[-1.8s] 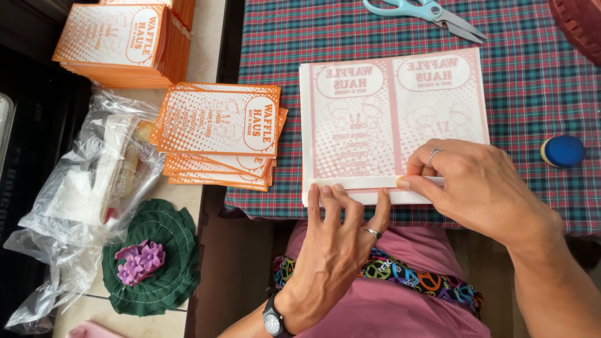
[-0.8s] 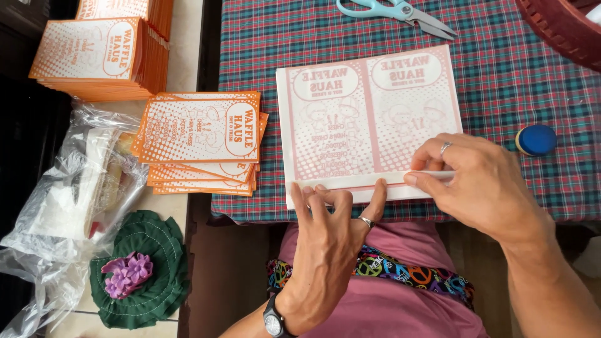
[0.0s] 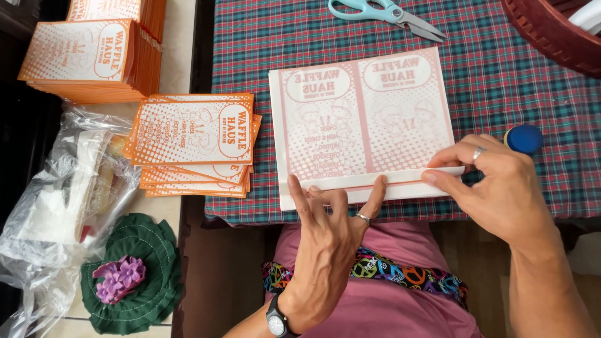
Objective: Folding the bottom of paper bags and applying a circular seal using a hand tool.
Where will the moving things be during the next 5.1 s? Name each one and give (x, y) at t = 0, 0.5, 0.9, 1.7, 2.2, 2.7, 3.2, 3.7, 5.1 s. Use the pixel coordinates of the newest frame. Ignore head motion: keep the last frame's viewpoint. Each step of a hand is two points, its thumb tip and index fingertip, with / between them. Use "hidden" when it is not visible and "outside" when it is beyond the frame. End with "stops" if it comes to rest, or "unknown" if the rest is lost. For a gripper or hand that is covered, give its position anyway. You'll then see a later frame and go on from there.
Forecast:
round blue pressing tool: (524, 140) (524, 140) (528, 143) (409, 181) (434, 179) (411, 181) (365, 186) (321, 194) (271, 196)
left hand: (330, 213)/(387, 176) (328, 213)/(387, 176) (327, 215)/(387, 176) (331, 213)/(386, 175) (333, 213)/(385, 175) (338, 214)/(383, 176) (353, 223)/(345, 183) (346, 218)/(338, 181) (290, 199)/(277, 185)
right hand: (422, 176)/(434, 170) (443, 169)/(452, 158) (507, 148)/(527, 142) (402, 198)/(407, 184) (426, 193)/(430, 180) (401, 199)/(406, 183) (360, 205)/(367, 173) (323, 194)/(329, 161) (372, 196)/(363, 184)

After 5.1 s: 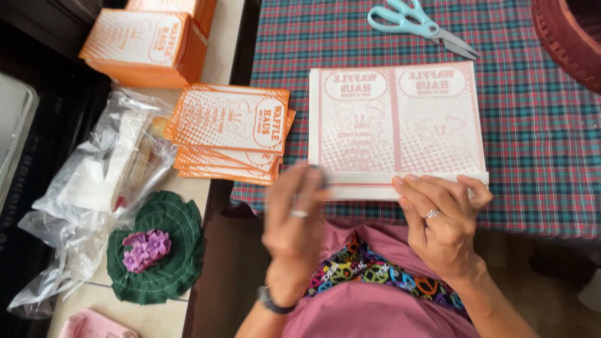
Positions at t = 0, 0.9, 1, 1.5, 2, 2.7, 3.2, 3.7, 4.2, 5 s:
round blue pressing tool: (316, 178) (392, 188) (393, 187) (422, 187) (517, 177) stops
printed Waffle Haus paper bag sheet: (397, 124) (402, 126) (402, 126) (399, 125) (398, 124) (399, 136) (380, 126) (384, 115) (389, 113) (390, 110)
left hand: (324, 190)/(315, 173) (380, 210)/(371, 183) (381, 210)/(365, 179) (372, 189)/(364, 180) (343, 184)/(344, 202) (360, 201)/(379, 155) (369, 186)/(372, 184) (390, 190)/(388, 196) (400, 191)/(395, 196) (438, 176)/(420, 174)
right hand: (403, 194)/(395, 181) (378, 211)/(393, 180) (374, 200)/(392, 181) (420, 193)/(427, 178) (509, 187)/(515, 177) (425, 176)/(418, 177) (453, 153)/(455, 142) (453, 183)/(458, 180) (447, 188)/(455, 185) (462, 180)/(469, 176)

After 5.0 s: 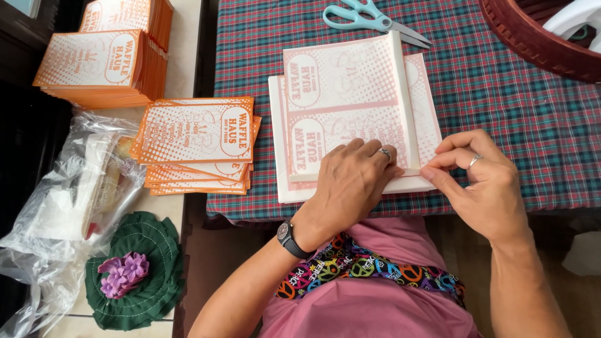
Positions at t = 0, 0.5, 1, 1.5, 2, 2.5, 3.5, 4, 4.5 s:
left hand: (401, 167)/(384, 166) (399, 166)/(379, 166) (399, 167)/(379, 168) (398, 169)/(382, 159) (399, 169)/(382, 155) (326, 180)/(306, 177) (306, 174)/(296, 184) (312, 194)/(317, 180) (318, 207)/(337, 179)
right hand: (423, 168)/(429, 164) (421, 166)/(425, 163) (420, 168)/(425, 168) (418, 171)/(428, 171) (423, 192)/(414, 186) (374, 211)/(376, 179) (374, 195)/(368, 178) (380, 194)/(369, 179) (391, 193)/(370, 182)

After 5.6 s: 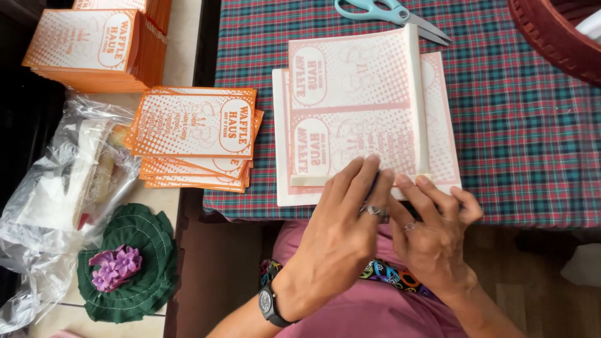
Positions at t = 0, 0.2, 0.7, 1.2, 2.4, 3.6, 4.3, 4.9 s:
round blue pressing tool: (371, 183) hidden hidden hidden (345, 191) (463, 190) (500, 172) (506, 169)
printed Waffle Haus paper bag sheet: (357, 107) (353, 109) (353, 105) (352, 109) (347, 110) (353, 113) (338, 125) (342, 185)
left hand: (377, 207)/(393, 170) (343, 206)/(361, 174) (311, 202)/(322, 174) (336, 211)/(346, 178) (352, 205)/(363, 176) (362, 203)/(348, 181) (393, 213)/(405, 195) (421, 274)/(420, 263)
right hand: (391, 207)/(386, 199) (396, 198)/(376, 188) (396, 198)/(374, 188) (439, 209)/(421, 182) (407, 208)/(407, 178) (440, 182)/(452, 171) (489, 175)/(493, 157) (448, 189)/(429, 194)

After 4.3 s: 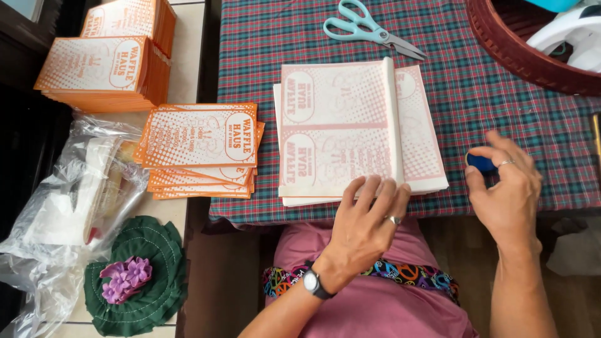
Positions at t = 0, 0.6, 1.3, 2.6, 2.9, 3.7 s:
printed Waffle Haus paper bag sheet: (340, 128) (349, 177) (353, 180) (377, 214) (379, 220) (375, 219)
left hand: (395, 202)/(404, 186) (425, 247)/(424, 238) (407, 186)/(411, 158) (387, 169)/(387, 171) (386, 185)/(382, 177) (376, 187)/(369, 195)
right hand: (473, 167)/(474, 151) (440, 179)/(423, 187) (427, 190)/(431, 172) (431, 225)/(429, 222) (441, 225)/(438, 221) (432, 231)/(429, 223)

